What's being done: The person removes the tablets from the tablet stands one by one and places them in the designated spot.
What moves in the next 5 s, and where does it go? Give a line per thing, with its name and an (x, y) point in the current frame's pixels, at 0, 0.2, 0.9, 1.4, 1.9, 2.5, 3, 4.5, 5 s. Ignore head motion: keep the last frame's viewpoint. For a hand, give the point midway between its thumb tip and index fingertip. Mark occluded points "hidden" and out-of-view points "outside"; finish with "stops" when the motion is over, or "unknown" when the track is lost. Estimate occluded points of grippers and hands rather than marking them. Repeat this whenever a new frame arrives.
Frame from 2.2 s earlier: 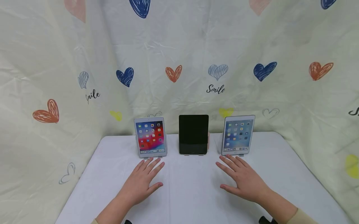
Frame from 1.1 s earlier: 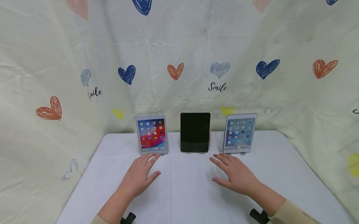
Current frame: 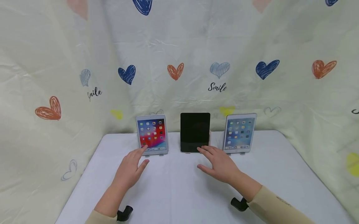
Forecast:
left hand: (153, 154) (152, 152) (147, 147) (143, 146) (140, 145) (140, 141) (140, 137) (141, 133) (141, 133)
right hand: (202, 158) (200, 157) (194, 149) (191, 147) (187, 145) (183, 141) (179, 138) (170, 131) (170, 131)

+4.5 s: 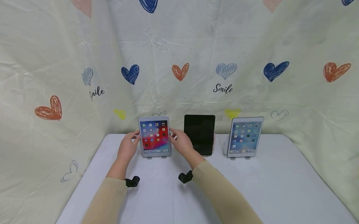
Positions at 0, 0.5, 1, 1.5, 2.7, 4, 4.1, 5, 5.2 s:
white tablet with red wallpaper: (155, 136) (155, 137) (154, 137) (154, 139) (160, 147) (156, 163) (156, 164) (152, 176) (151, 179)
left hand: (144, 134) (144, 134) (143, 136) (143, 137) (148, 143) (143, 156) (143, 158) (140, 170) (140, 172)
right hand: (173, 133) (173, 132) (173, 134) (173, 134) (181, 140) (177, 155) (176, 156) (171, 168) (170, 172)

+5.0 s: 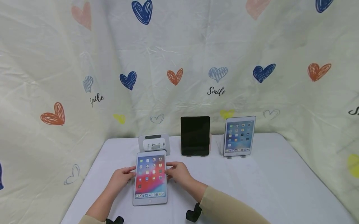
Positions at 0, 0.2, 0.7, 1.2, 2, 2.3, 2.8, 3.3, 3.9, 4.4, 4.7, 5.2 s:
white tablet with red wallpaper: (151, 177) (150, 179) (149, 184) stops
left hand: (139, 172) (139, 173) (140, 179) (141, 181) (140, 181) (140, 181) (140, 181) (139, 179) (141, 172) (155, 166) (162, 163) (170, 158)
right hand: (169, 168) (169, 172) (168, 180) (169, 181) (170, 180) (170, 180) (170, 179) (172, 178) (178, 174) (189, 171) (198, 169) (212, 162)

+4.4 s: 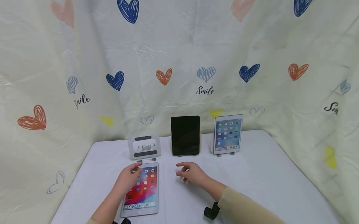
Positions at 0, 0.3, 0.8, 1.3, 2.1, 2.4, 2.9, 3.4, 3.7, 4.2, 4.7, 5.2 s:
left hand: (146, 168) (153, 165) (161, 159) (166, 154) (172, 142) (174, 139) (176, 132) (177, 132) stops
right hand: (180, 171) (189, 168) (203, 160) (207, 154) (207, 142) (205, 136) (203, 131) (202, 131) (203, 132) (204, 132) stops

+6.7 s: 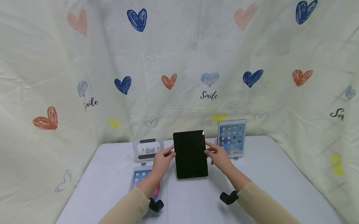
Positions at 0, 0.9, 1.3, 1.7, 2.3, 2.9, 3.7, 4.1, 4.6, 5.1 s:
black tablet: (190, 154) (194, 171) (196, 176) (196, 179) (196, 183) stops
left hand: (180, 149) (182, 165) (184, 170) (184, 176) (184, 182) (184, 182) (184, 182) (184, 182) (183, 182) (184, 174)
right hand: (210, 147) (213, 161) (214, 167) (213, 171) (212, 174) (212, 176) (212, 176) (212, 177) (212, 177) (216, 172)

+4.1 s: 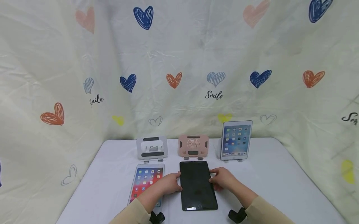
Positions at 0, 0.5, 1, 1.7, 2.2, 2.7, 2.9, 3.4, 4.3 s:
left hand: (187, 182) (186, 182) (187, 174) (197, 164) (205, 158) (215, 150) (219, 146) (227, 139) (228, 139)
right hand: (215, 178) (215, 178) (219, 173) (232, 166) (243, 157) (252, 147) (255, 143) (257, 136) (257, 136)

